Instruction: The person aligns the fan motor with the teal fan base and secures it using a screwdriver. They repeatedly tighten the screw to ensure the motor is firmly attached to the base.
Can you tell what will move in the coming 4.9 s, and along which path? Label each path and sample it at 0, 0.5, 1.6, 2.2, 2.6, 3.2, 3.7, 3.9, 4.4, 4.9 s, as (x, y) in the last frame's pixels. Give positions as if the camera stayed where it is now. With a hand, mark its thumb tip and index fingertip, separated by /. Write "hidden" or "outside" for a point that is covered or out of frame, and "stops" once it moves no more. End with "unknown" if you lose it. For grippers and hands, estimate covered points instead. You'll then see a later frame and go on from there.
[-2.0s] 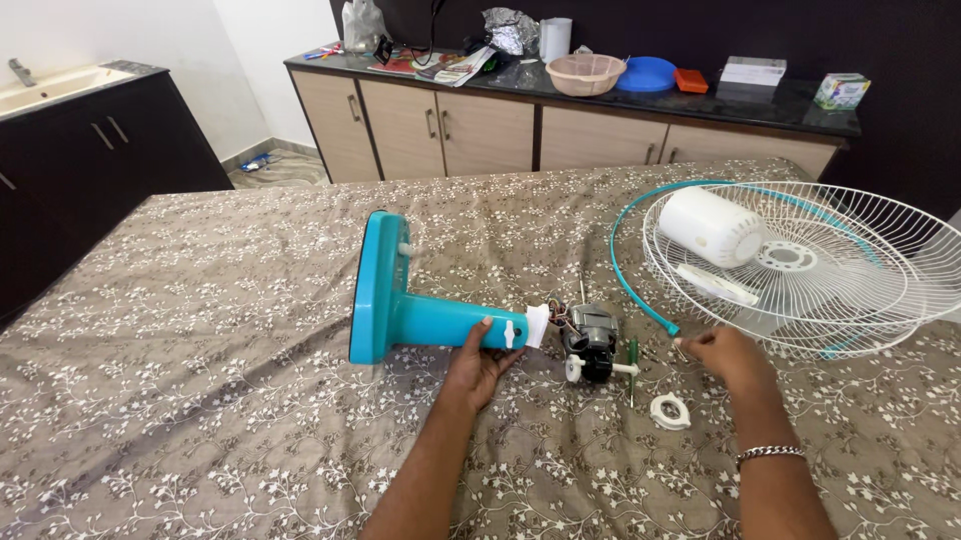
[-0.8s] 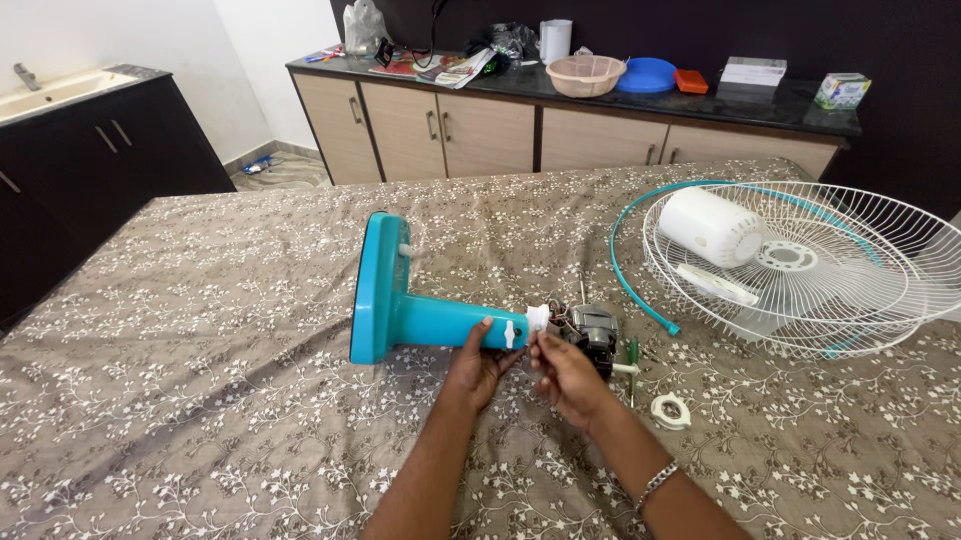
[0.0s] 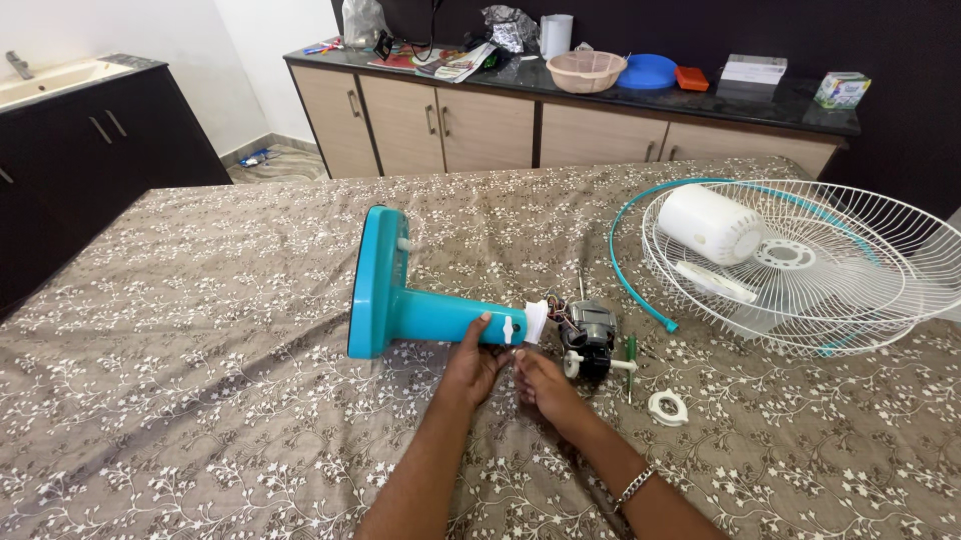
right hand: (522, 356)/(509, 371) (533, 351)/(531, 372) (514, 367)/(519, 372) (521, 359)/(505, 370) (537, 357)/(528, 372) (516, 372)/(511, 379) (528, 361)/(520, 372) (512, 372)/(516, 386) (522, 366)/(515, 382) (525, 365)/(512, 368)

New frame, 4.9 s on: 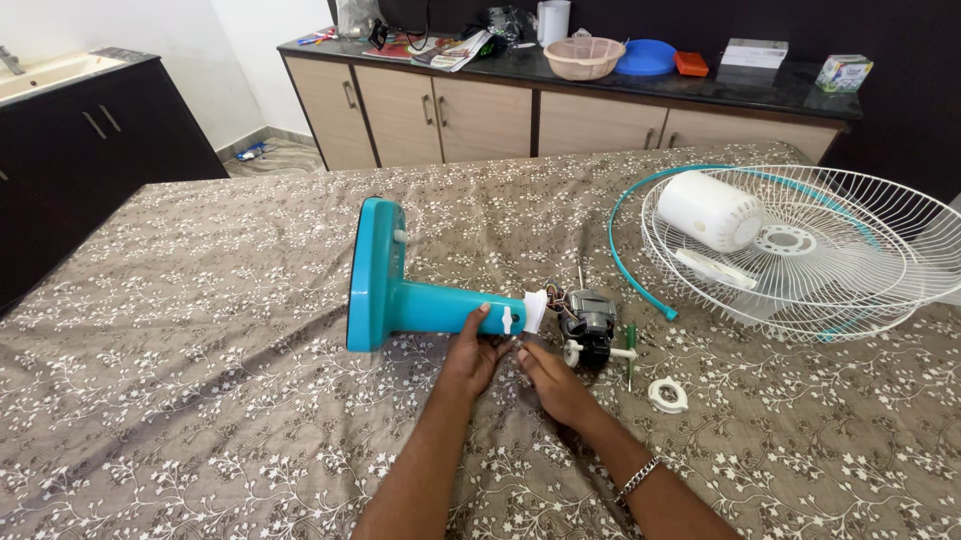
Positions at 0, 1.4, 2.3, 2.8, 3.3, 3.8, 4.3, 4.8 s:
right hand: (525, 354)/(512, 358) (510, 371)/(510, 345) (522, 363)/(521, 361) (519, 354)/(525, 351) (509, 374)/(506, 367) (527, 379)/(521, 369) (527, 365)/(517, 340) (523, 364)/(509, 347)

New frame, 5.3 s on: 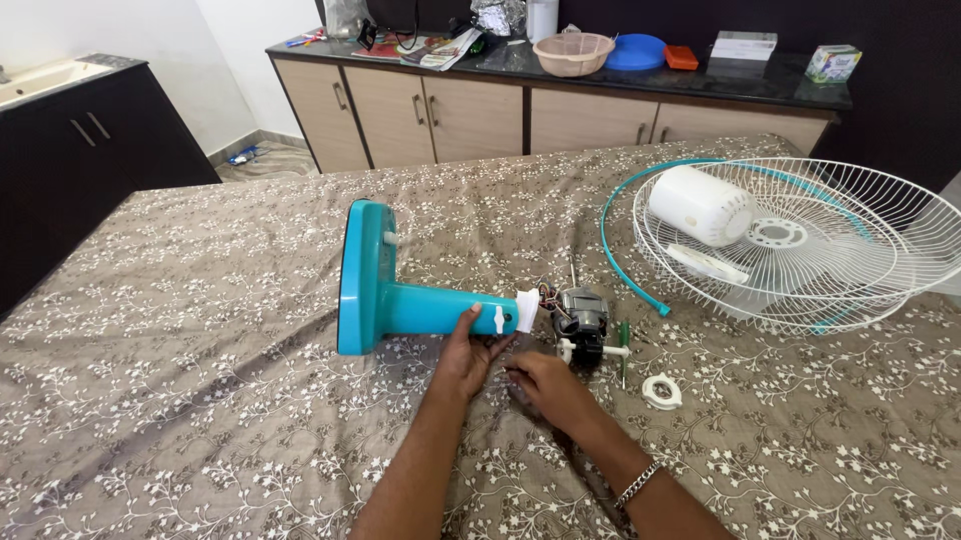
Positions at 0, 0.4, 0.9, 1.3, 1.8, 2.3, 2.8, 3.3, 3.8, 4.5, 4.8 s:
right hand: (513, 377)/(504, 359) (514, 371)/(517, 362) (520, 374)/(520, 367) (514, 373)/(518, 347) (510, 375)/(511, 363) (513, 365)/(508, 348) (524, 366)/(507, 350) (517, 364)/(509, 349) (512, 369)/(507, 352) (518, 363)/(512, 349) (524, 358)/(516, 338)

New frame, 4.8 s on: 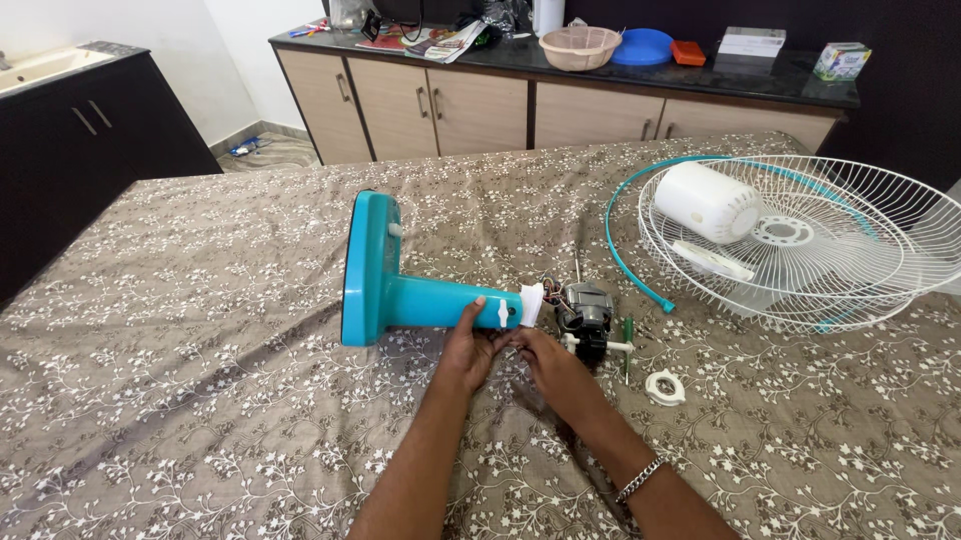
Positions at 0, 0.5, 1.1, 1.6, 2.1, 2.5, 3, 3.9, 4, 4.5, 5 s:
small metal screw: hidden hidden (533, 320) (537, 330) (536, 331) (528, 335) (517, 340) (523, 342) (523, 342) hidden hidden
right hand: (528, 355)/(520, 335) (533, 353)/(526, 334) (542, 351)/(527, 320) (543, 345)/(540, 321) (544, 342)/(534, 327) (544, 345)/(534, 326) (520, 350)/(519, 331) (534, 353)/(524, 327) (528, 348)/(532, 332) (528, 356)/(522, 343) (527, 363)/(518, 348)

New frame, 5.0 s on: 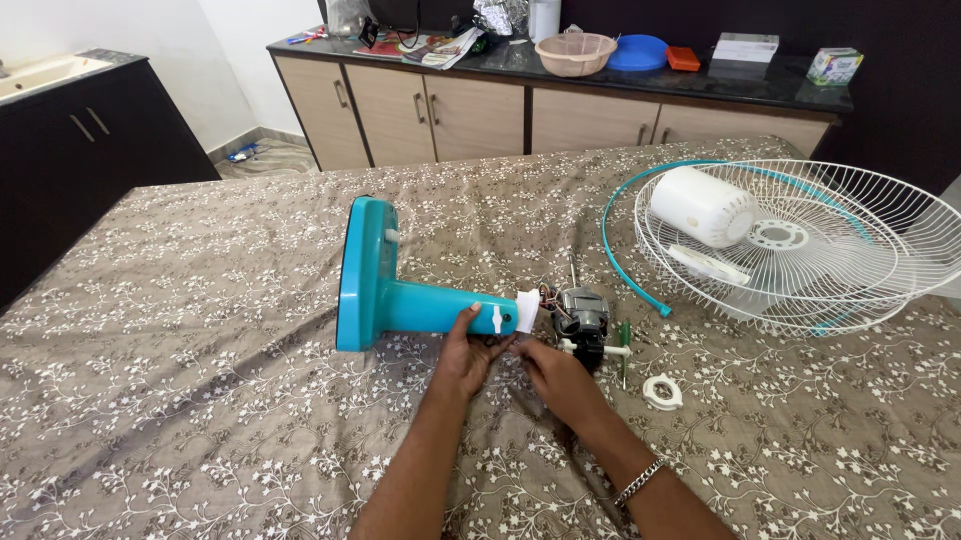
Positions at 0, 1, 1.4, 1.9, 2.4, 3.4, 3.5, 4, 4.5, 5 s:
right hand: (526, 365)/(517, 351) (525, 372)/(511, 352) (528, 373)/(519, 364) (524, 378)/(511, 358) (519, 378)/(511, 360) (513, 384)/(521, 380) (510, 385)/(509, 377) (504, 399)/(505, 385) (522, 373)/(517, 361) (521, 376)/(531, 378)

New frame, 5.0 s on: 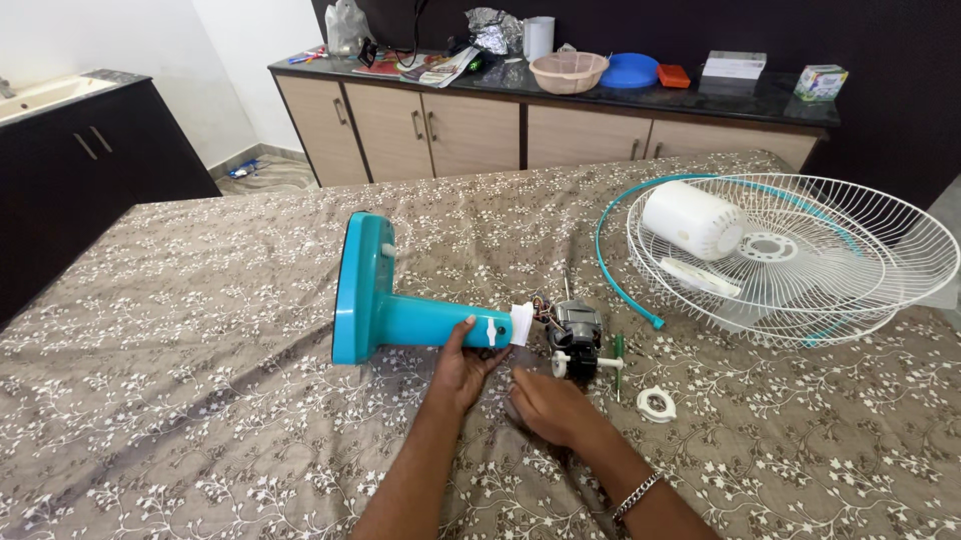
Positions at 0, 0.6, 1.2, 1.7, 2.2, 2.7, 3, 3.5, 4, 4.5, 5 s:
teal fan base: (396, 312) (397, 313) (395, 315) (395, 314) (435, 277) (483, 300) stops
black and silver fan motor: (575, 339) (575, 339) (575, 339) (575, 334) (612, 330) (674, 342) stops
small metal screw: hidden (508, 357) hidden hidden hidden hidden hidden hidden (580, 355) hidden hidden
left hand: (470, 319)/(479, 318) (469, 320)/(481, 320) (470, 323)/(477, 323) (471, 320)/(479, 320) (510, 301)/(507, 295) (559, 321)/(567, 318) stops
right hand: (514, 389)/(525, 392) (522, 376)/(511, 354) (593, 327)/(587, 312) (549, 368)/(603, 335) (583, 359)/(639, 324) (645, 378)/(700, 345) (645, 378)/(700, 344) (655, 342)/(651, 339) (587, 369)/(582, 351) (574, 387)/(579, 383) (572, 391)/(579, 392)

